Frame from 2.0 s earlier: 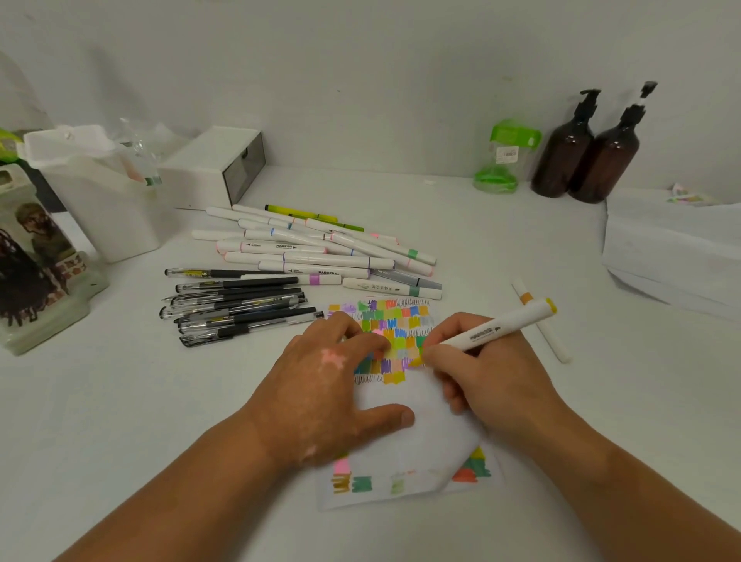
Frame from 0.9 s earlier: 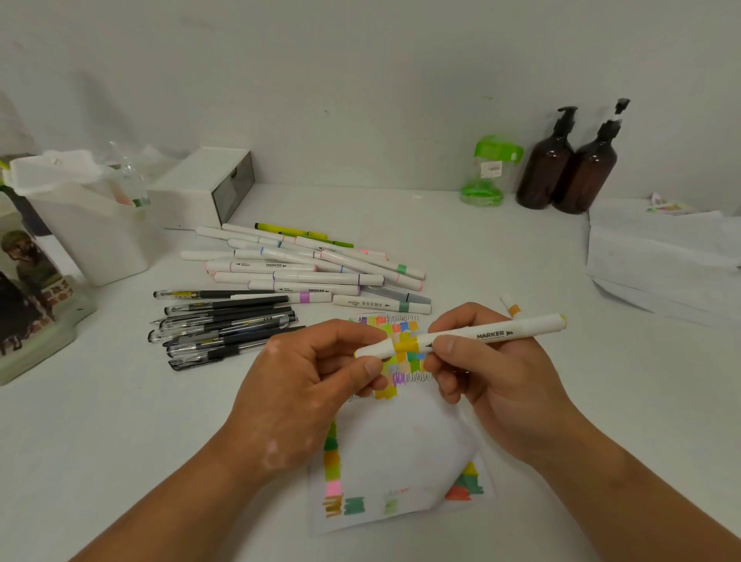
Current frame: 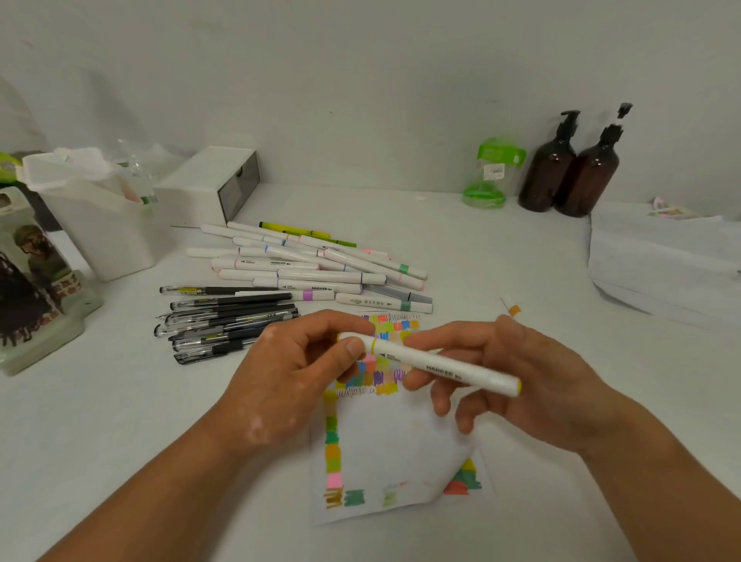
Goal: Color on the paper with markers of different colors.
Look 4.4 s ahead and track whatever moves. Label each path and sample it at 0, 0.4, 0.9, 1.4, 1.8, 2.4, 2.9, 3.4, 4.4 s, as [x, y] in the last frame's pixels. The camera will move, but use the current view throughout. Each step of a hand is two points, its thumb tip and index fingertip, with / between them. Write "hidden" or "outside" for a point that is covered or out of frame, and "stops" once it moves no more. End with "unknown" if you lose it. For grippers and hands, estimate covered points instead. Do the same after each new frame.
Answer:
white marker with yellow end: [433, 364] [547, 288] [556, 338] stops
white marker with dark green band: [384, 302] [384, 302] [384, 302] [373, 301] [393, 289] [415, 345] [434, 358] [451, 354] [445, 357]
left hand: [357, 342]/[375, 330] [357, 344]/[363, 321] [355, 346]/[359, 333] [346, 338]/[351, 333] [352, 341]/[357, 336] [395, 360]/[404, 369] [405, 371]/[408, 387] [399, 420]/[378, 351] [399, 416]/[375, 351]
right hand: [482, 322]/[410, 341] [541, 288]/[542, 294] [550, 304]/[550, 313] [384, 297]/[373, 287] [404, 300]/[393, 285] [397, 367]/[396, 351] [402, 361]/[401, 368] [413, 369]/[408, 371] [412, 362]/[410, 370]

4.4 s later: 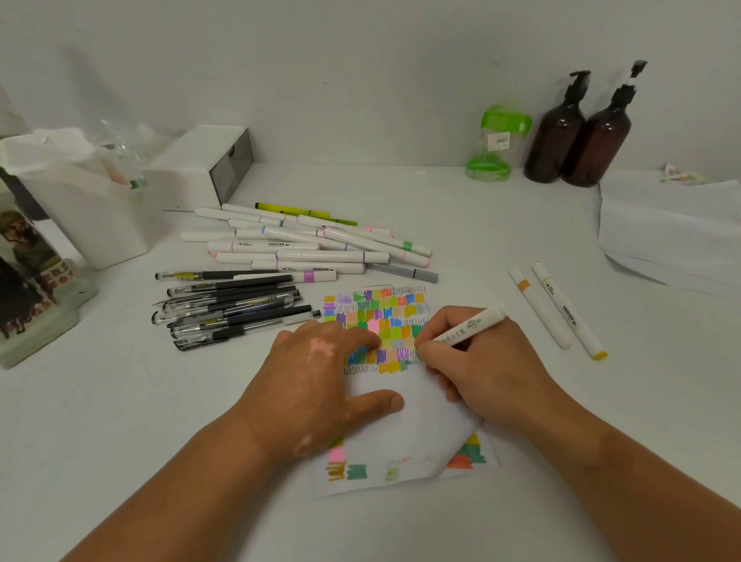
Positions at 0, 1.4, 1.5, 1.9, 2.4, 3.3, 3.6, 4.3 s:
white marker with dark green band: [456, 334] [483, 308] [474, 312] [455, 318] [444, 365] [597, 312] stops
gray marker with black end: [399, 270] [399, 270] [399, 270] [399, 270] [399, 270] [399, 270] [399, 270] [465, 280]
left hand: [409, 397]/[381, 331] [371, 333]/[385, 329] [375, 337]/[391, 331] [372, 336]/[392, 331] [380, 341]/[392, 325] [373, 339]/[378, 330] [363, 330]/[368, 331] [361, 326]/[365, 323]
right hand: [420, 341]/[418, 349] [439, 316]/[437, 315] [435, 319]/[431, 318] [427, 323]/[418, 321] [427, 363]/[427, 357] [592, 280]/[596, 294] [425, 262]/[420, 261] [471, 283]/[462, 270]

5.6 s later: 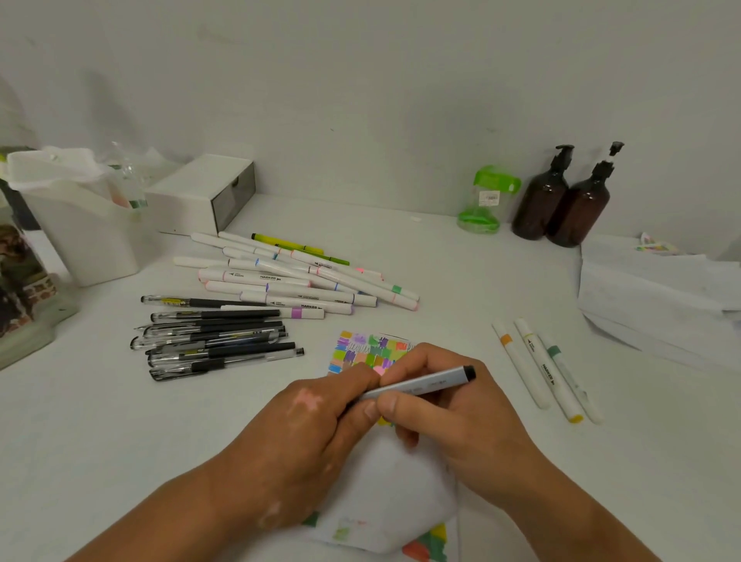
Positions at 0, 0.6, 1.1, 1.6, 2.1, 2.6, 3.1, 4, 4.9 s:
gray marker with black end: [415, 386] [493, 354] [433, 386] [434, 390] [438, 385] [432, 393] [475, 357] [429, 378] [391, 428]
left hand: [388, 400]/[393, 405] [397, 484]/[371, 373] [392, 467]/[362, 367] [391, 468]/[362, 365] [392, 465]/[362, 365] [395, 468]/[362, 366] [317, 372]/[340, 359] [374, 403]/[370, 388] [352, 392]/[363, 362]
right hand: [383, 400]/[381, 395] [451, 356]/[435, 363] [395, 398]/[393, 399] [396, 400]/[395, 406] [397, 391]/[401, 396] [390, 401]/[390, 404] [425, 355]/[429, 358] [412, 379]/[402, 376] [385, 430]/[383, 417]

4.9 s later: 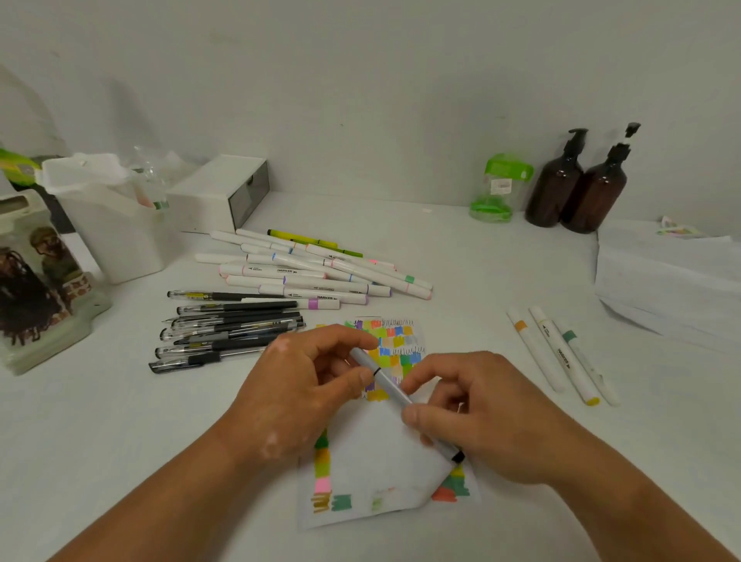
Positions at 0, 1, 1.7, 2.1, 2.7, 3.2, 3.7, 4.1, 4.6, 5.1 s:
gray marker with black end: [406, 403] hidden [502, 327] [502, 327] [502, 327] [502, 327] [502, 327] [502, 327] hidden hidden
white marker with pink end: [381, 278] [374, 279] [426, 285] [422, 358] [444, 360] [474, 355] stops
left hand: [369, 376]/[379, 347] [355, 353]/[359, 346] [357, 351]/[360, 339] [387, 378]/[400, 364] [412, 380]/[411, 371] [401, 427]/[381, 357] stops
right hand: [401, 411]/[399, 399] [418, 292]/[416, 286] [417, 314]/[414, 301] [395, 382]/[390, 356] [406, 382]/[408, 370] [426, 377]/[424, 373] [422, 381]/[426, 380] [421, 378]/[427, 378] stops

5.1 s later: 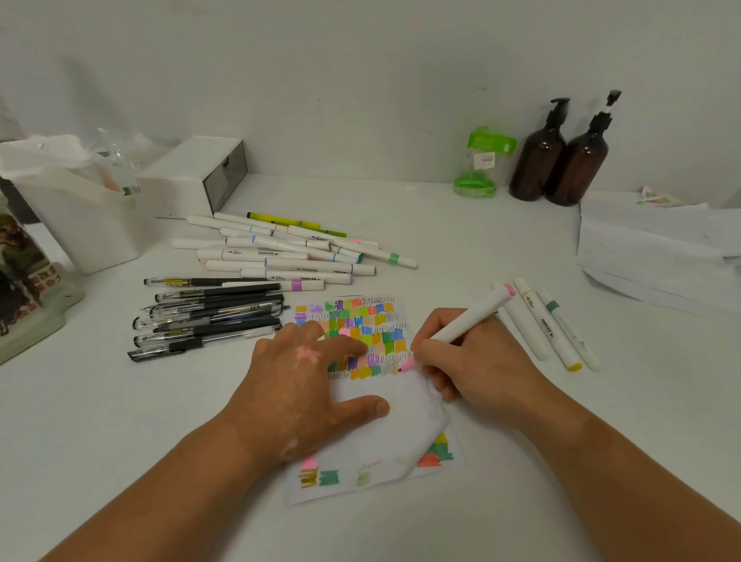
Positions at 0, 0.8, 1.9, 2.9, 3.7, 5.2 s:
white marker with pink end: [459, 327] [461, 324] [485, 296] [416, 307] [472, 341] [465, 301]
white marker with light green band: [374, 253] [374, 253] [374, 253] [374, 253] [374, 253] [426, 269]
left hand: [390, 402]/[365, 338] [390, 401]/[366, 338] [353, 337]/[367, 323] [345, 322]/[364, 321] [339, 324]/[344, 307] [336, 322]/[341, 318]
right hand: [412, 354]/[418, 354] [414, 350]/[422, 354] [442, 306]/[435, 310] [429, 306]/[401, 300] [463, 334]/[476, 337] [416, 290]/[409, 260]

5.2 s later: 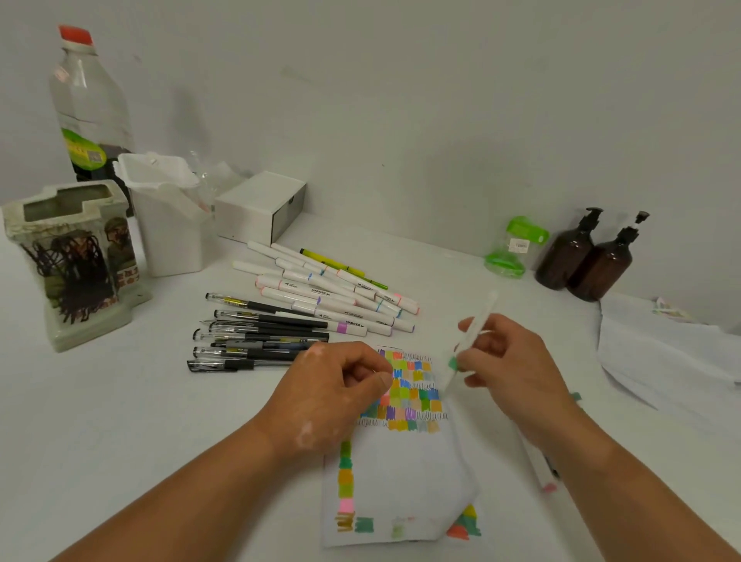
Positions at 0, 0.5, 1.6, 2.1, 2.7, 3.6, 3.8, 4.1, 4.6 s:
white marker with light green band: [470, 340] [443, 391] [484, 402] [482, 401] [484, 399] [510, 389] [511, 389] [508, 389] [474, 400]
left hand: [388, 373]/[393, 371] [426, 404]/[429, 399] [409, 460]/[390, 389] [407, 457]/[389, 388] [411, 457]/[391, 387] [354, 375]/[376, 364] [378, 374]/[381, 363] [400, 386]/[402, 383] [419, 414]/[415, 401]
right hand: [458, 357]/[458, 328] [426, 402]/[424, 388] [448, 414]/[446, 415] [447, 411]/[447, 413] [451, 406]/[452, 413] [463, 385]/[466, 389] [464, 383]/[465, 386] [473, 384]/[466, 384] [448, 399]/[443, 393]

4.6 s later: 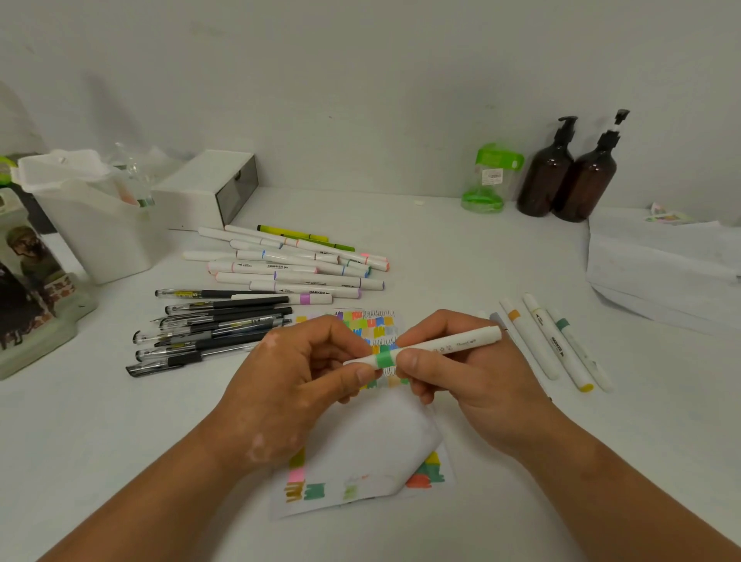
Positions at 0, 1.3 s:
white marker with light green band: [424, 350] [478, 362]
left hand: [374, 374]/[370, 362] [344, 345]/[343, 329]
right hand: [402, 353]/[398, 347] [462, 352]/[470, 351]

